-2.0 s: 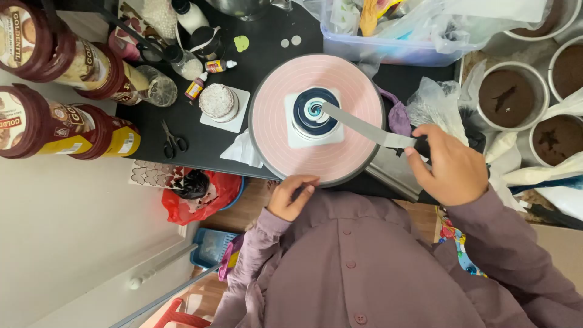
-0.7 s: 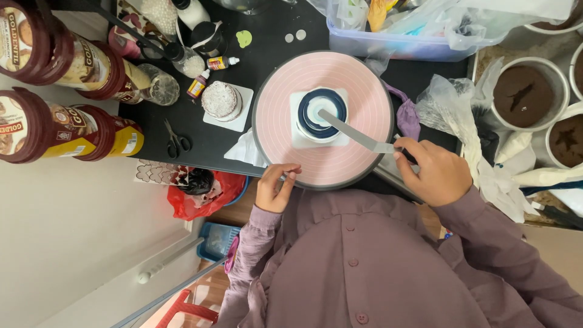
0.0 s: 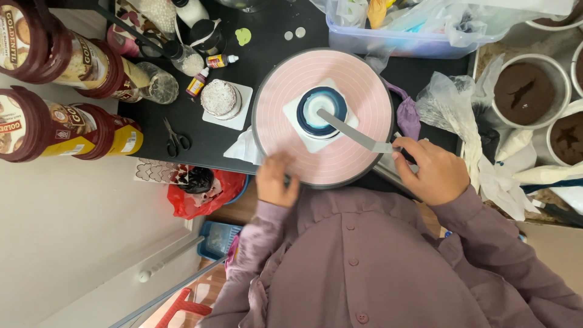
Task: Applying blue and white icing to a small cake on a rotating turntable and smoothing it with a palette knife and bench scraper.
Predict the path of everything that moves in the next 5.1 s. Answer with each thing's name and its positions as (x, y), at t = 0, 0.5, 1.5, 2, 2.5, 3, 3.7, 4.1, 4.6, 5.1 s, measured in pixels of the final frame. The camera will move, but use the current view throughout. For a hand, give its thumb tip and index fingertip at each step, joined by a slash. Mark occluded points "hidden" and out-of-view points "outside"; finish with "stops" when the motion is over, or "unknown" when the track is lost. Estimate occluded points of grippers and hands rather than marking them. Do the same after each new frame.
small blue and white cake on square board: (322, 113) (321, 111) (319, 113) (319, 113) (319, 114) (320, 113) (319, 115) (318, 117) (322, 111) (334, 104)
black-handled offset palette knife: (383, 147) (383, 145) (383, 145) (382, 145) (381, 144) (380, 145) (375, 155) (394, 149) (394, 110) (390, 100)
left hand: (294, 175)/(293, 158) (296, 176)/(288, 157) (310, 191)/(307, 176) (320, 202)/(320, 187) (324, 206)/(325, 192) (318, 197)/(316, 183) (272, 172)/(268, 163) (288, 184)/(290, 175) (281, 174)/(263, 164) (288, 169)/(266, 159)
right hand: (395, 154)/(396, 146) (396, 152)/(397, 146) (397, 151)/(397, 147) (395, 152)/(395, 146) (394, 151)/(395, 144) (392, 152)/(393, 146) (388, 162)/(389, 154) (409, 155)/(405, 147) (420, 117)/(420, 100) (421, 91)/(423, 77)

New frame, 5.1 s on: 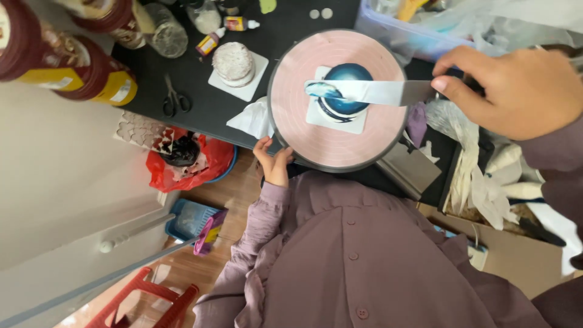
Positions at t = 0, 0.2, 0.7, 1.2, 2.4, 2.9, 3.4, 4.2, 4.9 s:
pink cake turntable: (338, 100) (345, 93) (390, 94) (390, 94) (390, 94) (390, 94) (390, 94) (339, 90) (335, 97)
small blue and white cake on square board: (346, 92) (354, 86) (354, 86) (354, 86) (354, 86) (354, 86) (354, 86) (334, 87) (336, 94)
black-handled offset palette knife: (410, 92) (479, 102) (485, 191) (518, 211) (483, 199) (454, 173) (462, 172) (440, 174) (440, 174)
metal bench scraper: (409, 169) (409, 169) (423, 170) (420, 169) (515, 187) (473, 124) (523, 116) (481, 103) (404, 95)
left hand: (288, 151)/(267, 138) (306, 158)/(289, 142) (391, 166)/(375, 176) (379, 160)/(367, 166) (428, 148)/(436, 151) (361, 81)/(391, 80) (378, 103)/(390, 92) (324, 161)/(330, 154) (296, 143)/(295, 131)
right hand: (443, 88)/(447, 74) (489, 129)/(501, 112) (472, 217)/(485, 208) (495, 233)/(506, 227) (487, 220)/(503, 216) (462, 192)/(475, 185) (443, 182)/(460, 166) (448, 138)/(471, 117) (381, 132)/(389, 123)

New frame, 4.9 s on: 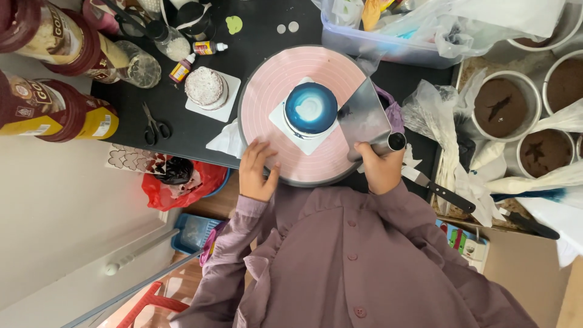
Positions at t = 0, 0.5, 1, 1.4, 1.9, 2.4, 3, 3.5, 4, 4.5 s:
left hand: (276, 163)/(273, 152) (290, 177)/(287, 164) (283, 171)/(278, 157) (291, 175)/(289, 161) (288, 170)/(283, 158) (284, 170)/(280, 156) (304, 188)/(299, 176) (307, 190)/(304, 179) (305, 189)/(303, 178) (297, 179)/(293, 164)
right hand: (359, 144)/(365, 135) (357, 151)/(364, 140) (358, 153)/(367, 144) (357, 154)/(364, 145) stops

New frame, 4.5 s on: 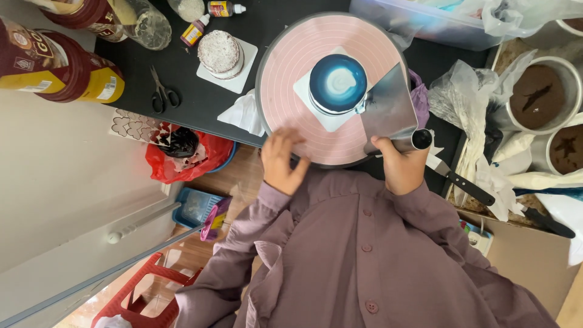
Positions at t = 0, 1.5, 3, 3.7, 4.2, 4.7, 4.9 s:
left hand: (311, 159)/(307, 144) (316, 166)/(313, 153) (311, 159)/(308, 147) (323, 174)/(322, 164) (311, 161)/(309, 150) (306, 155)/(302, 144) (324, 176)/(323, 167)

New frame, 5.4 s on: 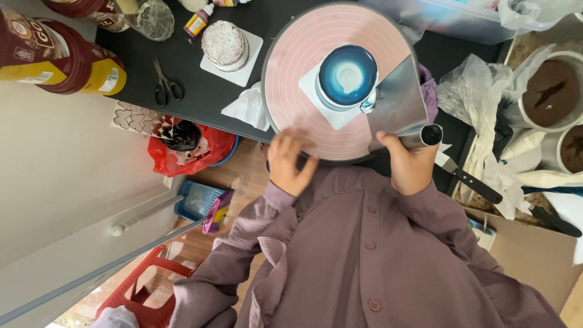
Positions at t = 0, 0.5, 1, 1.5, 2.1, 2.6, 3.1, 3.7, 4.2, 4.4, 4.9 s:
left hand: (319, 161)/(315, 146) (310, 150)/(305, 139) (320, 163)/(317, 152) (320, 166)/(318, 158) (323, 167)/(322, 158) (316, 159)/(314, 147) (307, 148)/(302, 134) (326, 172)/(324, 162) (323, 167)/(322, 158) (309, 150)/(303, 140) (321, 162)/(316, 149)
right hand: (382, 135)/(395, 121) (382, 136)/(396, 122) (383, 135)/(398, 119) (382, 135)/(398, 120) (382, 136)/(398, 119) (385, 136)/(402, 120) (386, 136)/(406, 117) (385, 137)/(404, 116) stops

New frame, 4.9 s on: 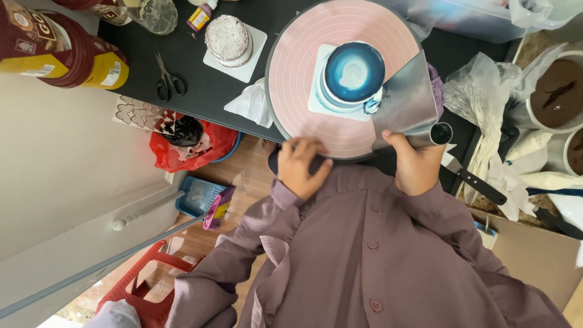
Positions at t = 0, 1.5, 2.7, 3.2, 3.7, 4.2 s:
small blue and white cake on square board: (353, 74) (351, 78) (353, 76) (353, 76) (349, 74) (341, 71)
metal bench scraper: (405, 102) (403, 104) (404, 103) (404, 104) (438, 116) (528, 118)
left hand: (324, 161)/(319, 147) (323, 168)/(322, 160) (326, 163)/(321, 151) (329, 166)/(325, 156) (322, 163)/(320, 153) (334, 174)/(332, 163)
right hand: (388, 134)/(405, 114) (385, 135)/(401, 119) (386, 134)/(399, 120) (386, 135)/(400, 119) (432, 146)/(454, 116) outside/(568, 108)

